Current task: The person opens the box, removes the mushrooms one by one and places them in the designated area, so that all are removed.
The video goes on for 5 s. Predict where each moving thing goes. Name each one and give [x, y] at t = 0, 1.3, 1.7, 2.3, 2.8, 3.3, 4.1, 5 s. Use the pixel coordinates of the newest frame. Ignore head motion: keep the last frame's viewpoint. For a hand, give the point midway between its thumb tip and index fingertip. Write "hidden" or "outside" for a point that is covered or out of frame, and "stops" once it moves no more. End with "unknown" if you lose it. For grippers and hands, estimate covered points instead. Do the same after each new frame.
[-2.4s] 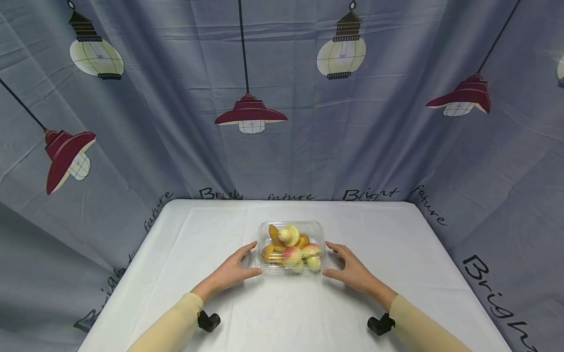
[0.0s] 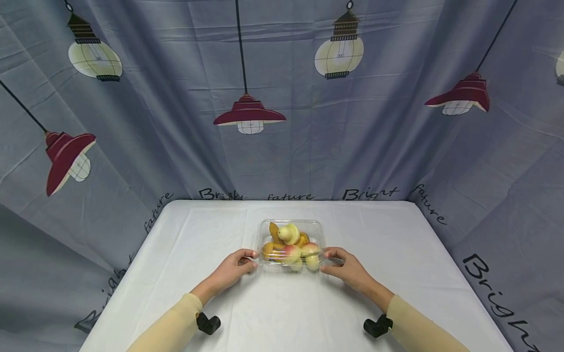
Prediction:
left hand: [263, 260] [260, 259] [259, 254] [260, 249] stops
right hand: [328, 264] [327, 266] [327, 268] [327, 268] [326, 267] [325, 267] [331, 260] [335, 240]

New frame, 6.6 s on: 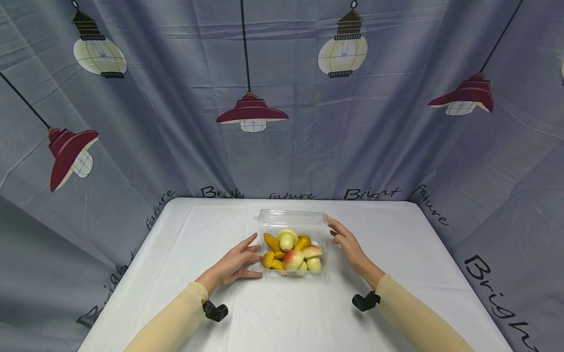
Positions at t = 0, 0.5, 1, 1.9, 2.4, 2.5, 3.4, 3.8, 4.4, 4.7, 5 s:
right hand: [334, 227] [335, 224] [334, 217] [333, 211] [332, 206] [332, 205] [334, 204] [333, 206] [333, 207] [335, 206] [338, 205]

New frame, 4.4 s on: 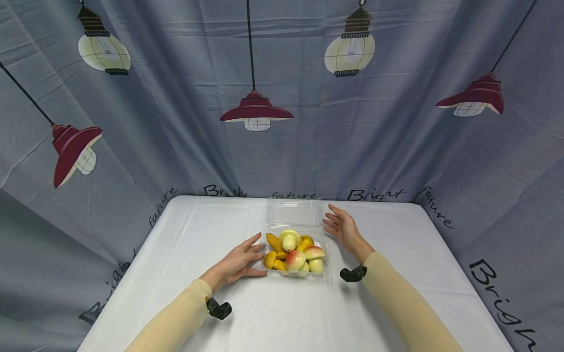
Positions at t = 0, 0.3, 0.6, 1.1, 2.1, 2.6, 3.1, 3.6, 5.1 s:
right hand: [337, 208] [339, 207] [342, 206] [340, 204] [317, 210] [307, 220] [301, 227] [295, 234] [293, 234]

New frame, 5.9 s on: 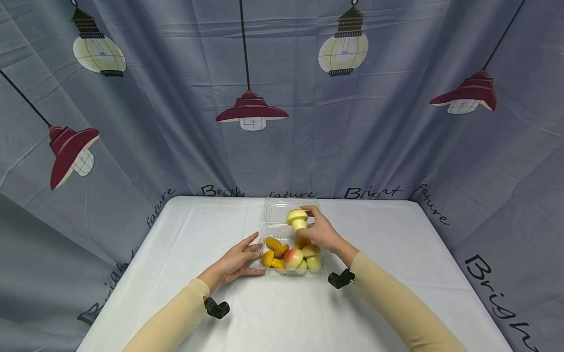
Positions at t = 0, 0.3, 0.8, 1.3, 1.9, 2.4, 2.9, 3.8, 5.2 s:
pale yellow mushroom with pink-tinged cap: [298, 219] [303, 216] [312, 212] [330, 208] [345, 209] [348, 211] [349, 214] stops
right hand: [303, 220] [309, 216] [319, 213] [336, 209] [352, 209] [356, 211] stops

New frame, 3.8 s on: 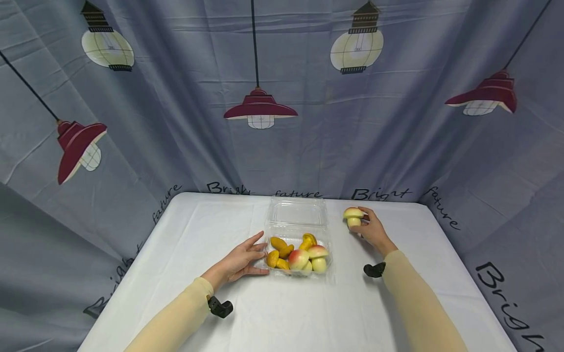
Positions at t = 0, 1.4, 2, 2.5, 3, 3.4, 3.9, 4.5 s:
right hand: [362, 217] [363, 216] [368, 218] [374, 214] [377, 211] [372, 207] [355, 209] [333, 221]

